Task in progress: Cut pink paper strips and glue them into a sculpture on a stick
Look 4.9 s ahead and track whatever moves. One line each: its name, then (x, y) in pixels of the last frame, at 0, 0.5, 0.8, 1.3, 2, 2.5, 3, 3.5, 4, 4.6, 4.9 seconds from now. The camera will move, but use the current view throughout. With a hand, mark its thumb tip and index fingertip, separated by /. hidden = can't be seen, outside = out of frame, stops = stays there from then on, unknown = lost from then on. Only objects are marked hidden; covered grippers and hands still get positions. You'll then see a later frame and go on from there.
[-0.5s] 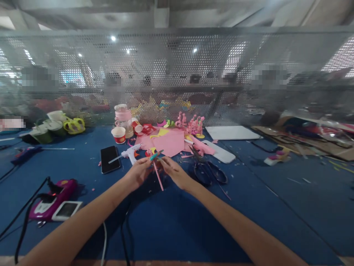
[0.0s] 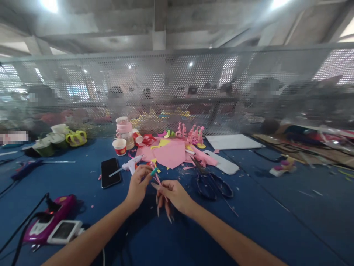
pink paper-wrapped stick: (160, 185) (183, 169) (179, 166) (171, 186) (165, 182) (162, 189) (162, 189) (161, 189) (162, 189) (162, 185) (164, 179)
left hand: (155, 171)/(154, 176) (142, 163)/(143, 174) (159, 176)/(157, 166) (169, 197)/(172, 207) (156, 173)/(149, 163) (155, 175)/(156, 164) (153, 174)/(155, 165) (153, 173)/(154, 165) (153, 173)/(155, 167) (152, 169)/(149, 157) (146, 164)/(153, 162)
right hand: (156, 185)/(158, 195) (180, 162)/(176, 169) (176, 162)/(175, 171) (169, 170)/(164, 182) (159, 184)/(162, 192) (155, 192)/(158, 200) (155, 193)/(159, 200) (154, 192)/(158, 200) (155, 191)/(158, 201) (156, 188)/(162, 196) (160, 184)/(165, 192)

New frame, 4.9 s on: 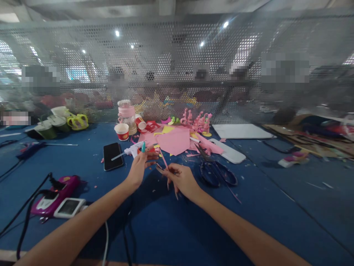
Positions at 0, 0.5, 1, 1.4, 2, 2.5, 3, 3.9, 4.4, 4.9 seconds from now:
left hand: (147, 148)/(155, 148) (152, 151)/(152, 152) (155, 154)/(151, 157) (154, 152)/(149, 156) (152, 150)/(148, 158) (161, 165)/(157, 140) (157, 157)/(155, 149) (156, 156)/(156, 151) (163, 164)/(158, 149) (164, 163)/(160, 159)
right hand: (161, 169)/(166, 177) (166, 164)/(167, 173) (166, 164)/(168, 173) (167, 165)/(169, 174) (167, 166)/(168, 174) (165, 167)/(167, 175) (161, 170)/(163, 179) (162, 170)/(163, 180) (161, 169)/(163, 175) (158, 172)/(167, 184)

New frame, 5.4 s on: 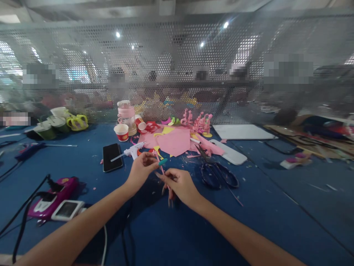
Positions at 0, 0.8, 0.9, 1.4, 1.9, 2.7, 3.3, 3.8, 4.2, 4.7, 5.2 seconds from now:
left hand: (162, 163)/(156, 158) (156, 160)/(153, 160) (156, 160)/(153, 160) (158, 162)/(155, 160) (153, 157)/(151, 163) (162, 176)/(164, 178) (152, 155)/(151, 143) (153, 158)/(157, 152) (153, 157)/(157, 152) (154, 158)/(155, 151) (154, 158)/(152, 147)

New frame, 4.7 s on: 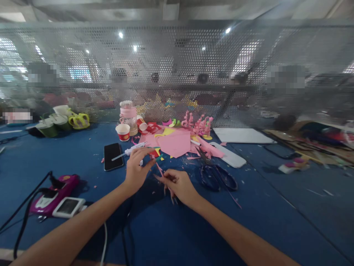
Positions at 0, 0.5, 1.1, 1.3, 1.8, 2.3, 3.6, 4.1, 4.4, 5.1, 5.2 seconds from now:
pink paper-wrapped stick: (160, 170) (162, 169) (162, 168) (162, 168) (162, 168) (162, 169) (171, 160) (174, 159) (172, 159) stops
left hand: (156, 158)/(156, 151) (155, 158)/(154, 147) (158, 159)/(157, 151) (158, 158)/(158, 151) (158, 158)/(158, 152) (157, 158)/(158, 152) (143, 146)/(145, 143) (156, 160)/(155, 160) (156, 157)/(156, 156) (157, 161)/(156, 160) (158, 162)/(155, 163)
right hand: (158, 177)/(162, 183) (158, 175)/(166, 181) (161, 173)/(168, 180) (163, 173)/(168, 181) (164, 173)/(168, 181) (162, 173)/(168, 181) (168, 164)/(171, 173) (171, 161)/(170, 170) (169, 161)/(170, 171) stops

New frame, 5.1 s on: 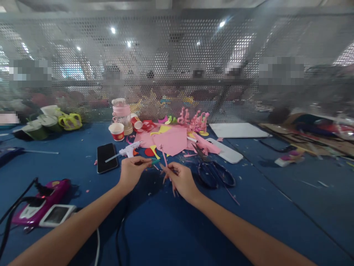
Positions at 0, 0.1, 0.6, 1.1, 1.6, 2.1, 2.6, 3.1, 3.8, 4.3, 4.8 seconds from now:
pink paper-wrapped stick: (165, 160) (166, 161) (167, 159) (154, 167) (156, 176) (153, 172) stops
angular pink paper sheet: (173, 140) (173, 140) (173, 140) (173, 140) (173, 140) (172, 134) (196, 69) (164, 100) (170, 130) stops
left hand: (152, 161)/(151, 160) (153, 162)/(150, 164) (155, 163)/(156, 154) (153, 159)/(154, 163) (165, 171)/(161, 176) (161, 166)/(159, 172) (163, 166)/(160, 171) stops
right hand: (163, 164)/(164, 173) (163, 164)/(165, 173) (162, 163)/(164, 172) (151, 182)/(153, 178) (169, 161)/(170, 145) (176, 132)/(171, 134) (214, 95)/(210, 77) (183, 119)/(172, 109) (199, 146)/(199, 144) (197, 134)/(196, 135) (193, 127)/(192, 126)

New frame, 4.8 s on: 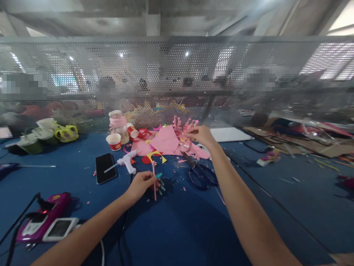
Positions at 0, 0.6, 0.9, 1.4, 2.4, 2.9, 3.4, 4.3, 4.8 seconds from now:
pink paper-wrapped stick: (154, 180) (149, 176) (149, 174) stops
long pink paper strip: (188, 140) (170, 140) (173, 157) (174, 167) (165, 164) (162, 149) (155, 149) (148, 145) (150, 147)
left hand: (162, 176)/(159, 181) (156, 171)/(151, 174) (154, 173)/(151, 169) (154, 151)/(148, 138) unknown
right hand: (186, 135)/(186, 135) (170, 134)/(169, 130) (169, 137)/(166, 131) (169, 150)/(160, 138) (156, 143)/(158, 136) (161, 144)/(162, 147) (159, 157)/(160, 158) (158, 151)/(157, 147) (161, 151)/(159, 148)

